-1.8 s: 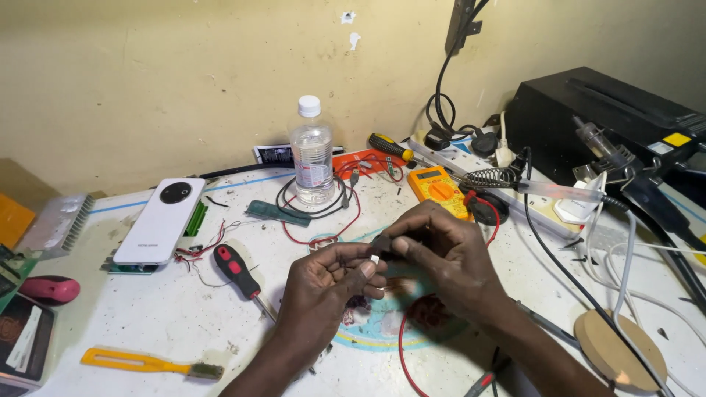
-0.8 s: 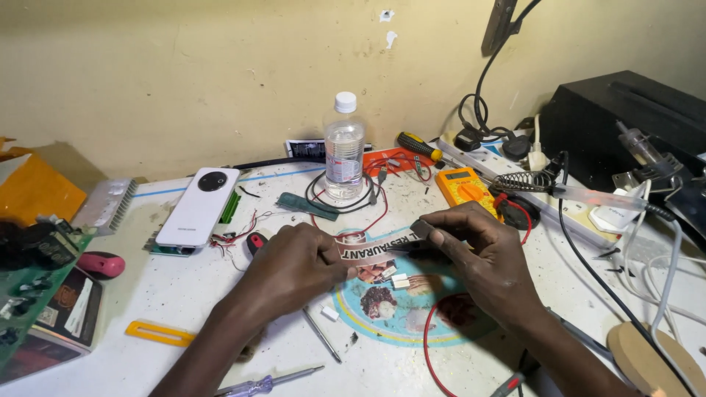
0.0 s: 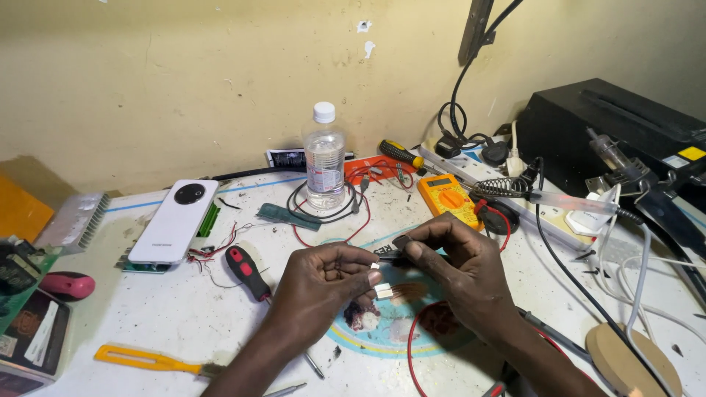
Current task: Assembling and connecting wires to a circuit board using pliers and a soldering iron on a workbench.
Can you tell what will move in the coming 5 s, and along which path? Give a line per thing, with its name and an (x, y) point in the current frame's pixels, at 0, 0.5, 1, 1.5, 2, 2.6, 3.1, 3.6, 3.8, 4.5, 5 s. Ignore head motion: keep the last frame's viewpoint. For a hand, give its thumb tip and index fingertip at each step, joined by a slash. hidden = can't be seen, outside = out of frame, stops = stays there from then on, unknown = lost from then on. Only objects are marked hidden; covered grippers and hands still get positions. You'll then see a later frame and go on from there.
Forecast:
red and grey multimeter probe: (495, 390) (495, 390) (495, 390) (495, 390) (495, 390) (495, 390) outside (429, 258) (372, 279) (367, 295) (389, 321)
black multimeter probe: hidden hidden hidden hidden hidden (532, 317) (544, 373) (490, 269) (422, 279) (407, 298) hidden
small dark sandpaper piece: (402, 243) (389, 257) (392, 256) (390, 262) hidden hidden hidden hidden hidden hidden hidden
white ceramic resistor: (375, 267) (385, 270) (387, 268) (385, 275) (376, 259) (374, 257) (378, 256) (375, 250) (371, 247) (379, 250) (392, 258)
left hand: (382, 278)/(380, 262) (392, 279)/(390, 268) (392, 278)/(390, 267) (397, 286)/(387, 271) (381, 268)/(380, 248) (375, 275)/(374, 248) (372, 275)/(374, 251) (361, 261)/(362, 254) (359, 256)/(361, 252) (371, 263)/(370, 255) (381, 271)/(380, 264)
right hand: (411, 248)/(406, 242) (401, 256)/(402, 251) (401, 257)/(401, 251) (400, 260)/(401, 255) (457, 217)/(454, 208) (548, 330)/(545, 327) (531, 385)/(509, 366) (453, 269)/(455, 266) (406, 289)/(401, 260) (387, 301)/(388, 275) (411, 266)/(400, 271)

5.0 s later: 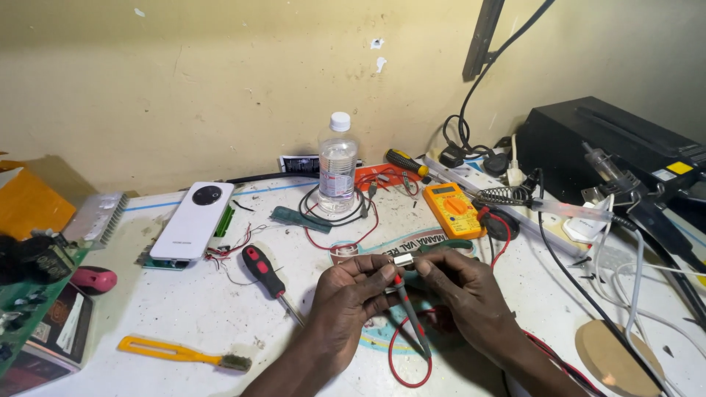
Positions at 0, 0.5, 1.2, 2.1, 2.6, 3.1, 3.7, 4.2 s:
red and grey multimeter probe: (409, 309) (411, 312) (411, 308) (347, 291) (373, 310) (404, 323) (405, 327) (406, 319)
black multimeter probe: hidden hidden hidden (412, 290) (413, 295) (441, 274) (438, 277) hidden
white ceramic resistor: hidden hidden hidden (389, 291) (386, 297) (403, 284) (399, 274) (397, 267)
left hand: (393, 270)/(392, 264) (397, 273)/(396, 267) (394, 271)/(392, 266) (327, 248)/(327, 244) (372, 265)/(368, 244) (400, 278)/(398, 275) (397, 274)/(399, 284) (390, 269)/(392, 274)
right hand: (421, 266)/(411, 271) (421, 262)/(413, 277) (419, 260)/(411, 277) (397, 301)/(401, 290) (401, 300)/(398, 291) (419, 275)/(410, 268) (424, 279)/(408, 272) (421, 263)/(411, 264)

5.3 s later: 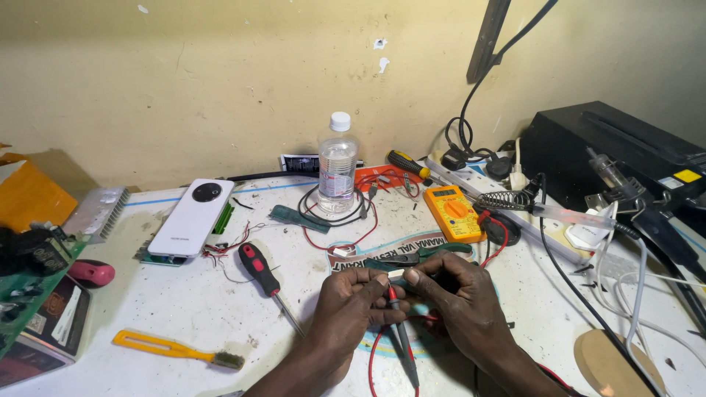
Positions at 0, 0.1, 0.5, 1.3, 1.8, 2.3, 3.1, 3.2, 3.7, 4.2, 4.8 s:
red and grey multimeter probe: (400, 328) (400, 327) (400, 328) (398, 326) (359, 291) (382, 318) (390, 323) stops
black multimeter probe: hidden hidden hidden hidden (420, 284) (413, 289) (428, 281) (427, 271) hidden hidden hidden
white ceramic resistor: (384, 286) (384, 286) (384, 286) (384, 286) (384, 286) (393, 290) (400, 276) (394, 273) stops
left hand: (388, 276)/(390, 282) (387, 275)/(389, 281) (388, 275)/(389, 282) (386, 275)/(388, 281) (324, 253)/(323, 255) (379, 271)/(378, 266) (388, 271)/(390, 278) (380, 271)/(384, 274) stops
right hand: (408, 274)/(414, 284) (408, 274)/(415, 285) (408, 274)/(416, 285) (409, 273)/(410, 281) (400, 288)/(402, 284) (394, 296)/(402, 287) (408, 284)/(403, 267) (408, 275)/(404, 252) (401, 273)/(401, 273) (402, 271)/(407, 279) (402, 272)/(408, 280)

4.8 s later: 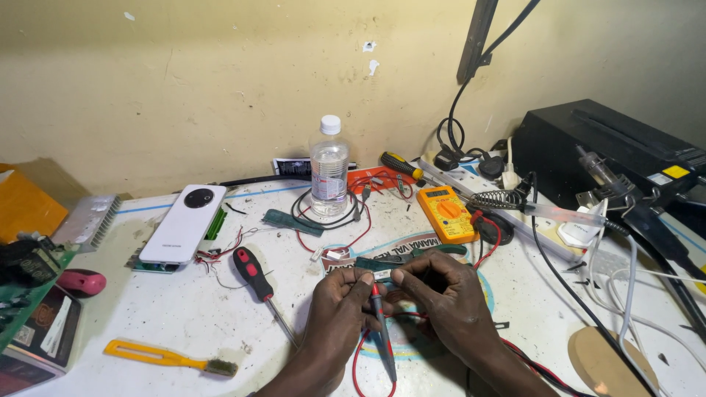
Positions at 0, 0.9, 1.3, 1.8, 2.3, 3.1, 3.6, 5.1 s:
red and grey multimeter probe: (382, 323) (397, 360) (345, 311) (366, 314) (367, 313) (361, 308) (362, 311) (304, 329)
black multimeter probe: hidden (387, 257) (404, 263) (412, 255) (405, 261) hidden hidden (401, 266)
white ceramic resistor: (334, 255) (334, 255) (356, 253) (383, 252) (373, 264) (362, 260) (363, 262) (330, 261)
left hand: (369, 272)/(374, 279) (384, 308)/(389, 297) (326, 262)/(329, 260) (356, 272)/(348, 258) (360, 266)/(362, 267) (347, 261)/(356, 268) (348, 264)/(359, 268) (311, 249)/(318, 258)
right hand: (394, 274)/(400, 283) (352, 254)/(357, 264) (393, 270)/(389, 257) (384, 260)/(388, 256) (377, 267)/(378, 259) (376, 257)/(373, 267) (375, 256)/(373, 273) (377, 266)/(382, 272)

